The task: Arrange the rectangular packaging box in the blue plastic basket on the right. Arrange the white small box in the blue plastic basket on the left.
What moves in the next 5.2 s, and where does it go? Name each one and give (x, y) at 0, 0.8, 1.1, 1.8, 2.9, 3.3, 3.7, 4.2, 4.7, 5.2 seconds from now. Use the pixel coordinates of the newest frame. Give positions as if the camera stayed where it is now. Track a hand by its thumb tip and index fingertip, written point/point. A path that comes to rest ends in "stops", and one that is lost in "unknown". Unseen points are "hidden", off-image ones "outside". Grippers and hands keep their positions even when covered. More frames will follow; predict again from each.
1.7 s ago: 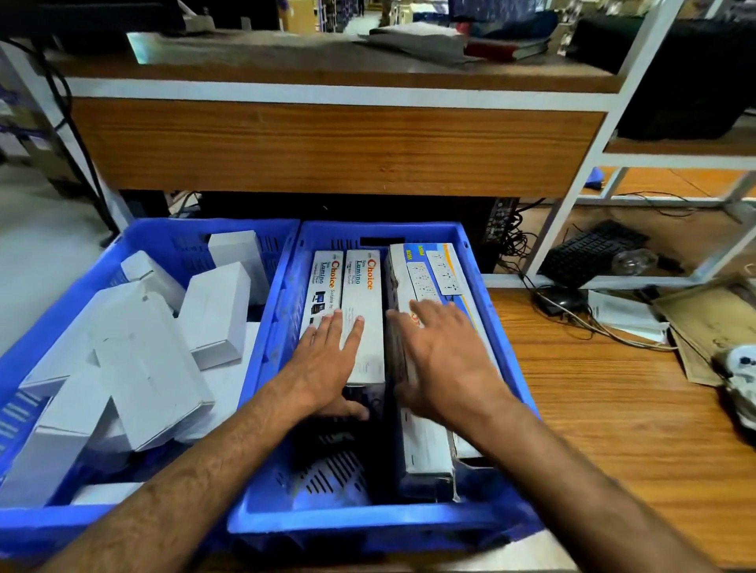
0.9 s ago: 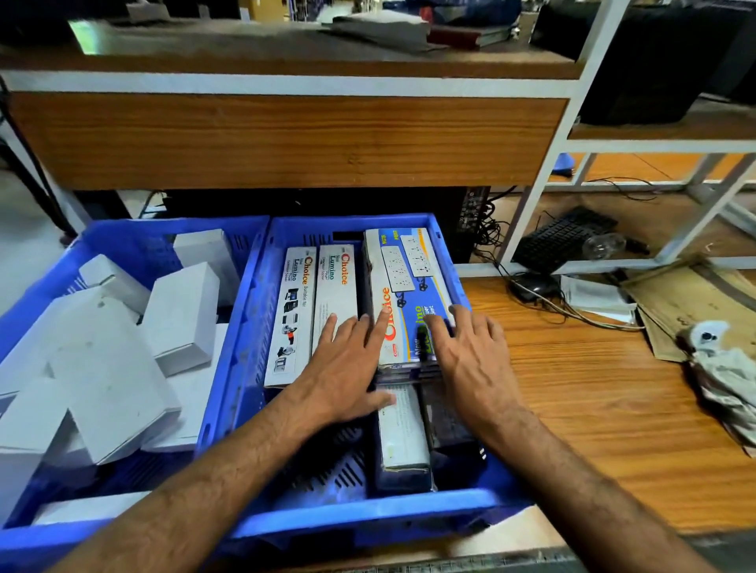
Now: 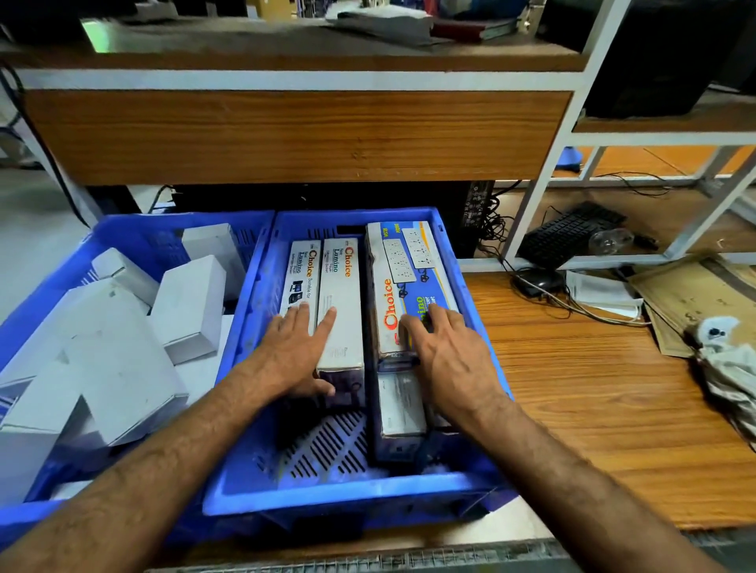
small white box: (189, 306) (189, 306) (189, 306) (189, 306) (189, 306) (189, 306) (189, 306) (189, 306) (184, 297) (179, 288)
wide white box: (122, 366) (122, 366) (122, 366) (122, 366) (142, 347) (171, 382) (202, 435) (194, 455) stops
small white box: (35, 439) (35, 439) (35, 439) (35, 439) (37, 415) outside outside (27, 423) outside outside
left hand: (339, 389)/(331, 299) (372, 374)/(360, 295) (367, 349)/(351, 285) (228, 413)/(202, 336) (5, 466)/(68, 341) outside outside/(17, 289) (24, 459)/(84, 349) (88, 299)/(103, 259) (152, 291)/(132, 263)
right hand: (430, 359)/(406, 317) (422, 379)/(409, 313) (393, 351)/(415, 296) (259, 403)/(290, 331) (65, 350)/(136, 275) (77, 394)/(91, 313) (63, 430)/(80, 386) (94, 393)/(107, 364) (157, 307)/(158, 253) (196, 295)/(186, 275)

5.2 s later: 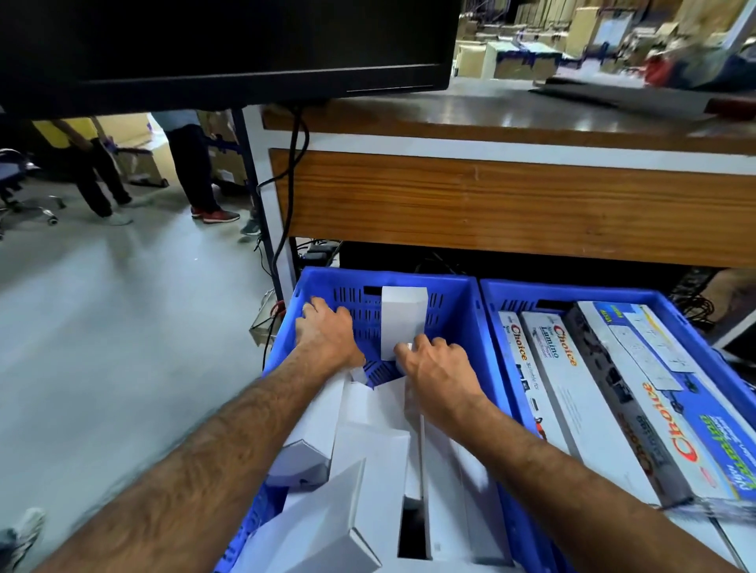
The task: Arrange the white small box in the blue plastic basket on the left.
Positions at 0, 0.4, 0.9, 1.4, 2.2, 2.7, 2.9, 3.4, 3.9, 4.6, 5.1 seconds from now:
small white box with blue lettering: (403, 319) (403, 319) (403, 319) (403, 319) (403, 319) (403, 319) (403, 319) (392, 318) (392, 326) (368, 350) (364, 350)
small white box: (337, 327) (351, 329) (372, 332) (345, 406) (352, 412) (391, 480) (378, 477) (379, 466) stops
small white box: (410, 366) (416, 355) (442, 435) (452, 479) (457, 421) stops
left hand: (361, 359)/(337, 323) (356, 366)/(343, 317) (383, 324)/(340, 307) (328, 369)/(289, 390) (381, 456)/(349, 386) (392, 528)/(393, 436) (402, 450)/(402, 410) (392, 344)/(376, 299) (366, 335)/(360, 294) (342, 363)/(355, 320) (342, 363)/(347, 335)
right hand: (421, 374)/(408, 348) (430, 382)/(419, 348) (453, 419)/(478, 402) (433, 423)/(461, 397) (383, 443)/(352, 357) (389, 441)/(397, 394) (382, 376)/(388, 325) (387, 342)/(387, 281) (396, 324)/(399, 295) (399, 333)/(386, 328) (386, 364)/(386, 335)

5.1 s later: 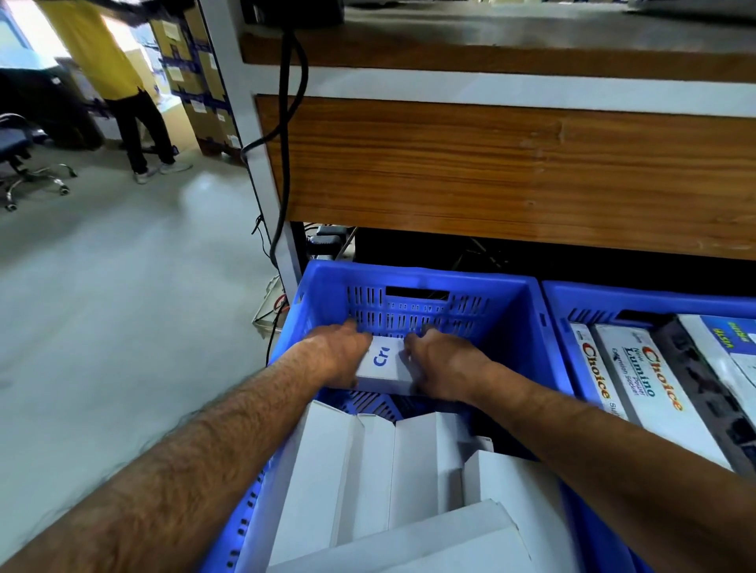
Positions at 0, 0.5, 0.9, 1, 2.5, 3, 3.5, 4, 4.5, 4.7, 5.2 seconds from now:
small white box with blue lettering: (385, 364) (378, 365) (374, 378) stops
small white box: (413, 545) (413, 545) (413, 545) (413, 545) outside (406, 396) (394, 351) (379, 355) (369, 391) stops
small white box: (310, 484) (310, 484) (310, 484) (310, 484) (310, 484) (310, 484) (310, 484) (310, 484) (310, 484) (310, 484) (297, 540)
left hand: (358, 383)/(364, 344) (379, 353)/(376, 314) (393, 386)/(357, 359) (400, 423)/(360, 355) outside/(414, 568) (377, 492)/(404, 346) (370, 382)/(385, 319) (346, 368)/(360, 322) (386, 368)/(382, 311) (370, 446)/(347, 351) outside/(262, 507)
right hand: (412, 386)/(413, 347) (393, 360)/(393, 311) (377, 387)/(380, 318) (372, 392)/(373, 320) outside/(442, 556) (467, 508)/(465, 363) (428, 389)/(420, 326) (405, 377)/(403, 336) (396, 410)/(406, 332) (373, 481)/(378, 380) (336, 569)/(264, 473)

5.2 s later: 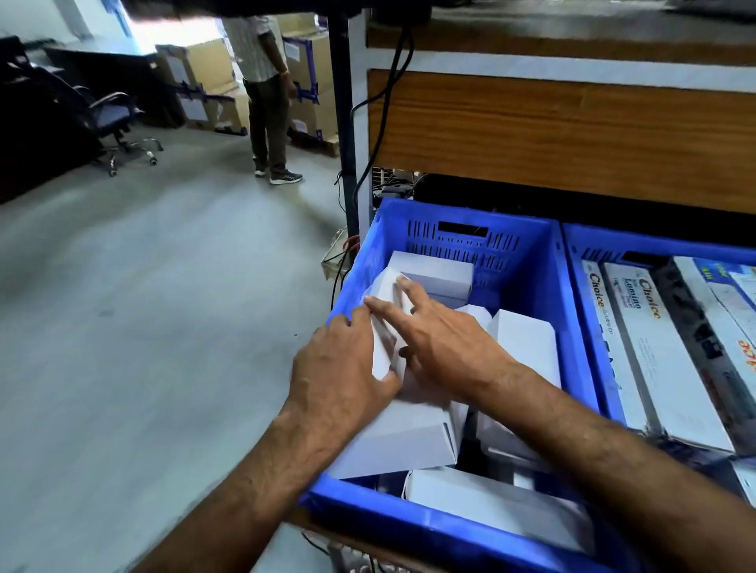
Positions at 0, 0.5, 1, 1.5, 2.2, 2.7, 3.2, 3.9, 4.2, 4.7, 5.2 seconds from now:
small white box: (523, 360) (523, 360) (523, 360) (523, 360) (523, 360) (523, 360) (515, 378) (513, 386) (508, 378) (491, 320) (450, 249)
small white box: (384, 325) (404, 297) (433, 264) (429, 264) (436, 255) stops
left hand: (402, 357)/(365, 305) (396, 286)/(388, 250) (442, 269)/(431, 225) (422, 280)/(429, 232) (431, 291)/(429, 245) (424, 338)/(420, 297) (443, 379)/(434, 351) (447, 361)/(458, 333) (507, 401)/(499, 340) (484, 330)/(480, 302) (426, 216)/(419, 242)
right hand: (402, 353)/(367, 288) (429, 337)/(437, 248) (444, 300)/(458, 237) (435, 286)/(446, 230) (443, 289)/(454, 244) (430, 356)/(444, 307) (451, 372)/(506, 322) (515, 460)/(482, 310) (498, 438)/(478, 313) (456, 361)/(499, 256) (459, 278)/(488, 232)

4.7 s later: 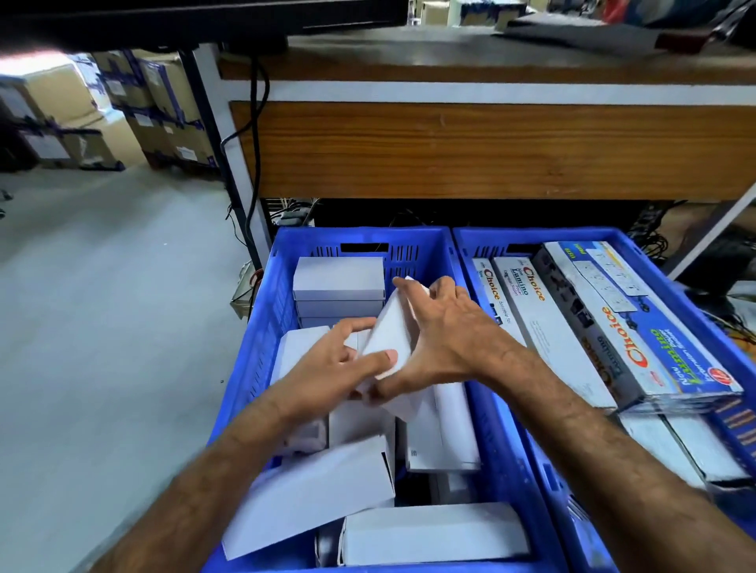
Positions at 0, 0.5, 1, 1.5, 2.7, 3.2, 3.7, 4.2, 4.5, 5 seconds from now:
small white box: (397, 343) (352, 274) (339, 262) stops
small white box: (358, 423) (358, 423) (358, 423) (358, 423) (365, 414) (379, 360) (400, 304) (375, 289) (349, 311) (351, 324)
small white box: (299, 354) (299, 354) (299, 354) (299, 354) (303, 414) (306, 407) (302, 418) (297, 399) (302, 390) (302, 390)
left hand: (392, 355)/(385, 325) (320, 245)/(321, 271) (329, 267)/(317, 279) (339, 291)/(317, 254) (354, 354)/(314, 333) (381, 349)/(367, 338) (385, 367)/(370, 350) (367, 326)/(356, 323) (331, 328)/(298, 296) (341, 334)/(322, 320)
right hand: (369, 396)/(396, 276) (365, 301)/(385, 250) (355, 284)/(372, 247) (353, 291)/(370, 242) (356, 424)/(353, 362) (372, 317)/(376, 281) (423, 241)/(420, 228) (423, 257)/(427, 258) (383, 290)/(392, 282) (373, 319)/(386, 301)

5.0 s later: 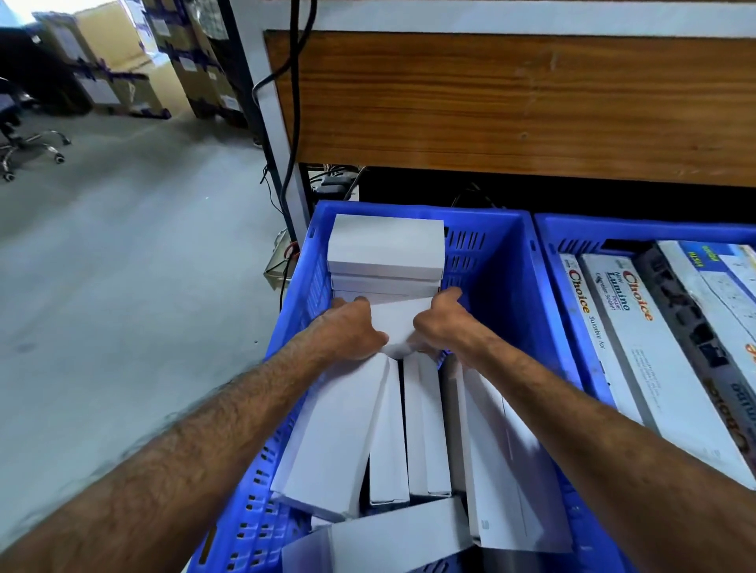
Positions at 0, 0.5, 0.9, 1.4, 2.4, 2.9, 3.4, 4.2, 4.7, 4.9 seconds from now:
small white box: (396, 324) (383, 330) (376, 332) (376, 332) (376, 332) (376, 332) (376, 332) (376, 332) hidden hidden
small white box: (333, 434) (333, 434) (333, 434) (374, 372) (402, 333) (391, 319) (387, 326) (376, 337) stops
small white box: (387, 437) (387, 437) (387, 437) (387, 437) (387, 437) (387, 437) (387, 437) (380, 428) (375, 434) (370, 440)
small white box: (425, 425) (425, 425) (425, 425) (425, 425) (425, 425) (425, 425) (425, 425) (430, 406) (421, 404) (424, 397)
left hand: (384, 335)/(361, 314) (373, 338)/(361, 355) (394, 382)/(367, 312) (400, 393)/(364, 297) (392, 300)/(337, 282) (370, 341)/(365, 296) (358, 338)/(363, 301) (387, 446)/(377, 382) (384, 439)/(388, 378) (376, 440)/(383, 378)
right hand: (422, 321)/(439, 298) (407, 345)/(413, 335) (398, 391)/(393, 314) (383, 436)/(405, 334) (442, 324)/(429, 310) (426, 314)/(420, 288) (408, 354)/(417, 306) (407, 458)/(414, 392) (398, 442)/(408, 394) (391, 432)/(403, 378)

